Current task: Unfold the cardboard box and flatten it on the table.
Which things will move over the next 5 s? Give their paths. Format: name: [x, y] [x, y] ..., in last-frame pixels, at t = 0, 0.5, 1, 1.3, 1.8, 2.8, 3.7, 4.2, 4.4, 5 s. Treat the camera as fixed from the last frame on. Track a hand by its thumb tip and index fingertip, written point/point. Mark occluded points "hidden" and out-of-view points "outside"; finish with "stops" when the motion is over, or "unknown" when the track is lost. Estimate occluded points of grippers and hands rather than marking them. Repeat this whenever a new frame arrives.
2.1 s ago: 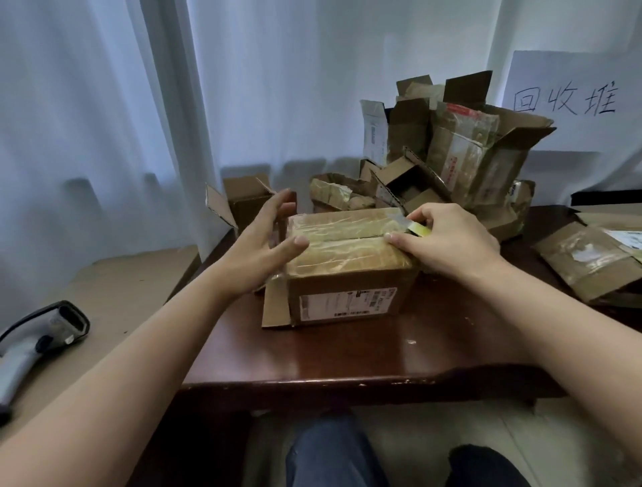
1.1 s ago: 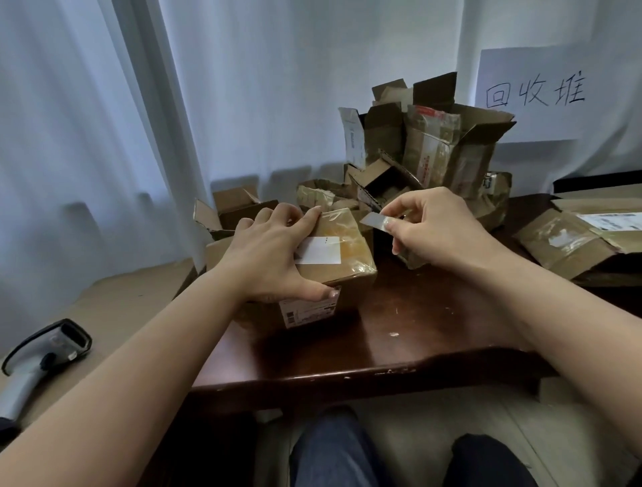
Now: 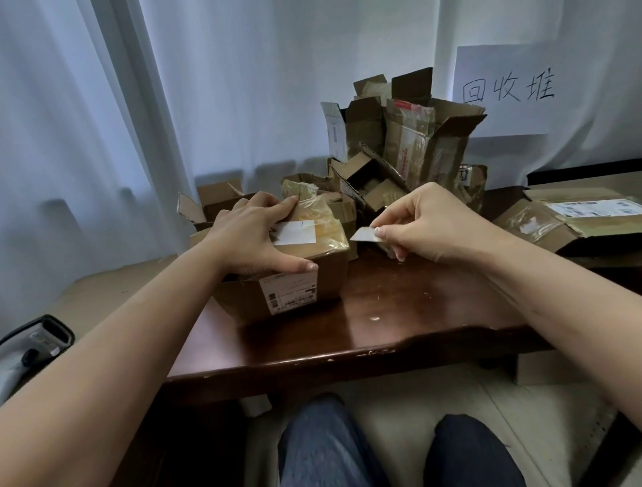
cardboard box with yellowish tape: [286, 256] [353, 242] [324, 251] [314, 255] [314, 256] [319, 274] [339, 284] [338, 285] [333, 279] [349, 298]
yellow utility knife: [377, 236] [407, 188] [356, 205] [341, 207] [331, 218] hidden [409, 266] [420, 275] [437, 274] [427, 261]
left hand: [314, 264]/[299, 193] [300, 289]/[311, 208] [311, 263]/[293, 203] [289, 254]/[288, 217] [287, 256]/[291, 225] [302, 260]/[302, 263] [334, 290]/[306, 268] [315, 300]/[308, 264] [282, 302]/[292, 265] [296, 297]/[328, 283]
right hand: [375, 227]/[369, 232] [363, 221]/[375, 193] [317, 236]/[330, 194] [306, 238]/[321, 189] [306, 238]/[317, 208] [317, 256]/[323, 247] [369, 272]/[407, 253] [395, 273]/[417, 249] [404, 273]/[409, 254] [391, 278]/[405, 256]

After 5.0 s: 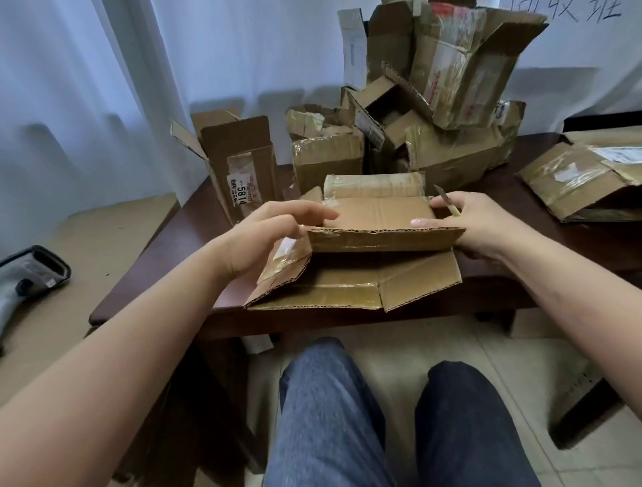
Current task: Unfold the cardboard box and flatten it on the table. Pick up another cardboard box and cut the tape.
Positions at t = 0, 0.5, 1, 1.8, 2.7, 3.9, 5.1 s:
cardboard box with yellowish tape: [361, 241] [369, 258] [364, 248] [550, 171] outside [600, 136] [601, 99]
yellow utility knife: [450, 205] [421, 245] [441, 231] hidden outside [595, 166] [626, 119]
left hand: [304, 235]/[338, 223] [369, 277]/[358, 237] [317, 236]/[273, 239] [479, 174]/[431, 140] [598, 153]/[544, 151] [568, 167]/[562, 154] [567, 144]/[558, 136]
right hand: [408, 222]/[424, 200] [387, 252]/[404, 229] [401, 236]/[442, 242] [585, 203]/[599, 203] outside [585, 161]/[589, 150] [610, 107]/[619, 106]

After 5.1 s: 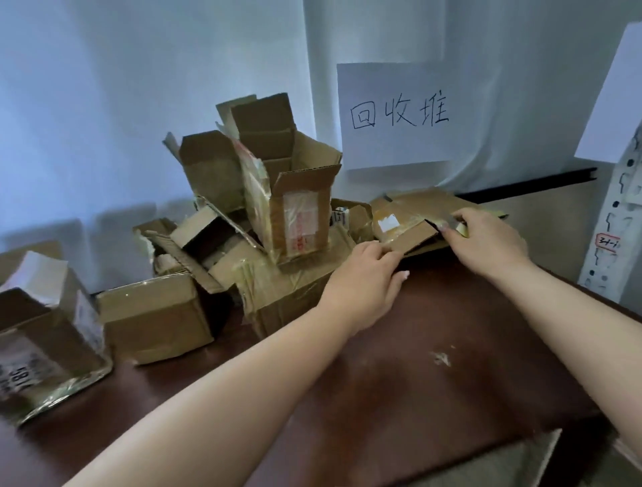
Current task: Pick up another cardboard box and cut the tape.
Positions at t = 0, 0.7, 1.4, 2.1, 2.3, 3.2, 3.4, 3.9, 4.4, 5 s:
cardboard box with yellowish tape: [426, 216] [406, 230] stops
yellow utility knife: [459, 228] hidden hidden [364, 174] [400, 150] [195, 221] [214, 304] [226, 328] [249, 334] [272, 439]
cardboard box with red and white tape: [286, 191] [286, 191] [300, 162] [311, 185] [331, 186] [52, 375] [109, 456] [139, 446] [132, 435] [160, 445]
small cardboard box with printed white label: [201, 246] [201, 246] [209, 245] [245, 240] [232, 234] [237, 245] stops
left hand: [403, 270]/[399, 254] [149, 329]/[114, 347] [220, 323]/[221, 270] [301, 279]/[276, 262] [283, 276]/[258, 250] outside/[23, 276] [7, 363]/[27, 380] [94, 393]/[105, 394] [116, 345]/[127, 306] [202, 377]/[227, 341]
right hand: [441, 220]/[452, 213] [241, 215]/[285, 173] [308, 145]/[322, 170] [340, 153]/[358, 187] [371, 137]/[394, 176] [152, 241]/[144, 251] [170, 312]/[169, 304] [181, 343]/[212, 301] [243, 332]/[241, 335] [271, 429]/[267, 436]

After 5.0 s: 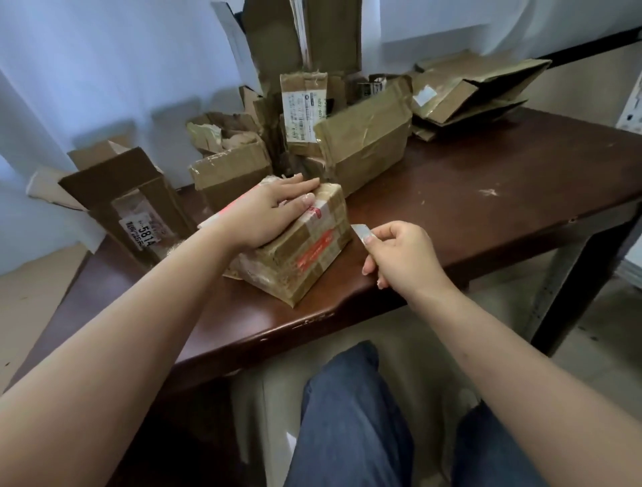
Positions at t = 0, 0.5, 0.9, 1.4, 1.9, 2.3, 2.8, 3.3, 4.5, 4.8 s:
yellow utility knife: [369, 239] [365, 223] [343, 237] [329, 264] [388, 249] [345, 220] [335, 235] hidden [312, 216] [323, 247]
cardboard box with red and white tape: [291, 244] [298, 239] [298, 239] [293, 238] [292, 248] [292, 234] [279, 236] [271, 233] [268, 221] [276, 230]
left hand: [314, 196]/[322, 177] [330, 194]/[325, 175] [329, 191]/[325, 175] [330, 192]/[324, 174] [326, 208]/[333, 184] [298, 264]/[275, 214] [276, 259]/[259, 224] [260, 247]/[261, 218] [269, 212]/[241, 201] [277, 233]/[266, 222]
right hand: [369, 231]/[364, 239] [366, 215]/[361, 224] [340, 229]/[337, 238] [327, 254]/[326, 266] [378, 222]/[374, 219] [316, 250]/[314, 198] [327, 249]/[317, 211] [326, 229]/[295, 209] [327, 224]/[315, 178] [334, 234]/[329, 215]

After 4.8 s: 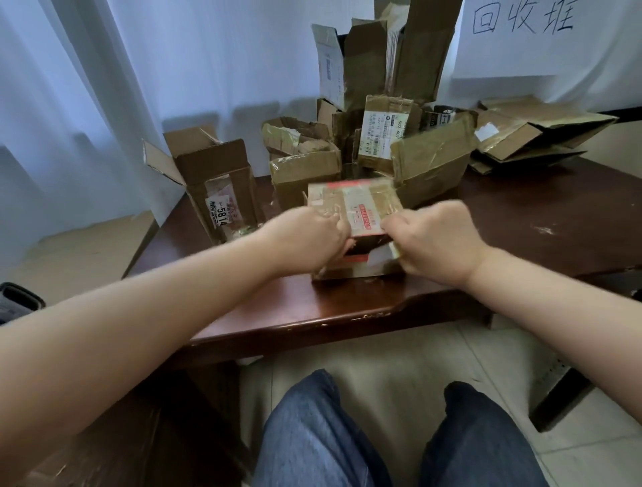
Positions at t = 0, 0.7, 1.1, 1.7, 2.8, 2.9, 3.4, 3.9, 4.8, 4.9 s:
yellow utility knife: [389, 252] [432, 236] [380, 278] [456, 252] [465, 257] [441, 255] [402, 276] [417, 273] [482, 258] [465, 235]
cardboard box with red and white tape: [355, 229] [363, 231] [364, 232] [366, 233] [367, 235] [367, 235] [369, 247] [344, 271] [347, 259] [351, 253]
left hand: [361, 231]/[342, 221] [344, 203]/[339, 185] [341, 201]/[349, 189] [360, 221]/[348, 195] [352, 224]/[350, 203] [347, 225]/[352, 203] [384, 227]/[347, 235] [383, 219]/[381, 231] [391, 222]/[379, 225] [384, 231]/[383, 225]
right hand: [401, 243]/[401, 225] [401, 220]/[421, 220] [362, 278]/[358, 267] [424, 258]/[463, 266] [460, 253]/[468, 257] [442, 258]/[442, 258] [399, 275]/[401, 276] [413, 269]/[408, 281] [473, 249]/[462, 251] [459, 240]/[462, 243]

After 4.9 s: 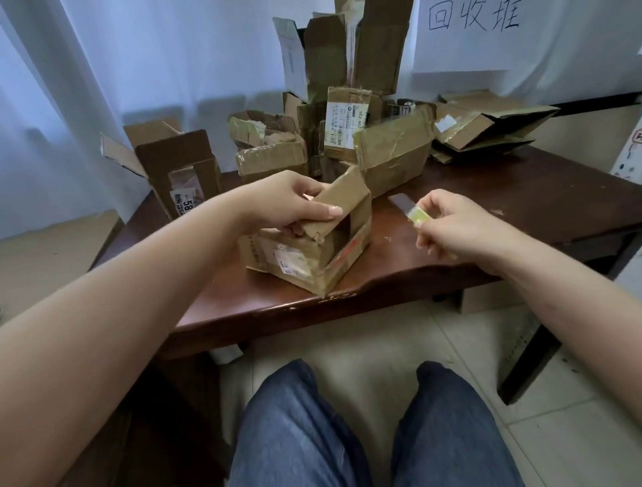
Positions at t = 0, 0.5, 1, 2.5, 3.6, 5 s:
yellow utility knife: [418, 215] [345, 268] [348, 288] [380, 234] [375, 240] [399, 242]
cardboard box with red and white tape: [313, 236] [321, 224] [326, 227] [320, 228] [323, 228] [335, 252]
left hand: [343, 213]/[342, 208] [307, 213]/[305, 218] [310, 211]/[298, 212] [301, 248]/[303, 209] [300, 263]/[296, 214] [321, 253]/[265, 238]
right hand: [414, 220]/[416, 222] [337, 271]/[313, 247] [336, 293]/[311, 267] [351, 242]/[361, 209] [354, 253]/[362, 203] [364, 248]/[381, 256]

